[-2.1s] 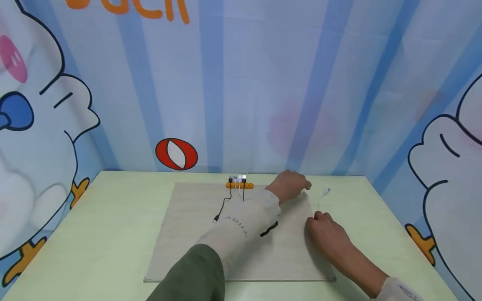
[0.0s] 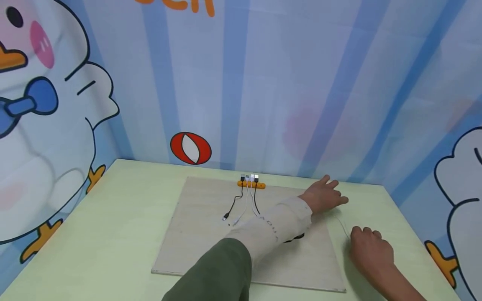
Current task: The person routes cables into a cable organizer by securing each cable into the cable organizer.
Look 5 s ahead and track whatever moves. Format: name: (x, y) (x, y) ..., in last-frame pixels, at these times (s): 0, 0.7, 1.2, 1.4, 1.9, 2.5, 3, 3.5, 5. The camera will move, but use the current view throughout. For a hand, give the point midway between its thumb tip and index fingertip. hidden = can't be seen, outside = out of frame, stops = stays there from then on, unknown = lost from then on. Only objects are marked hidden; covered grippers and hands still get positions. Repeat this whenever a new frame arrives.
white cable: (341, 224) (331, 217) (317, 213) (310, 211) (290, 208) (272, 204) (261, 199) stops
left hand: (329, 199) (311, 196) (302, 190) (298, 188) (281, 185) (267, 179) (263, 176) (263, 178) (263, 174)
right hand: (349, 235) (344, 232) (324, 229) (315, 228) (297, 222) (279, 217) (267, 213) stops

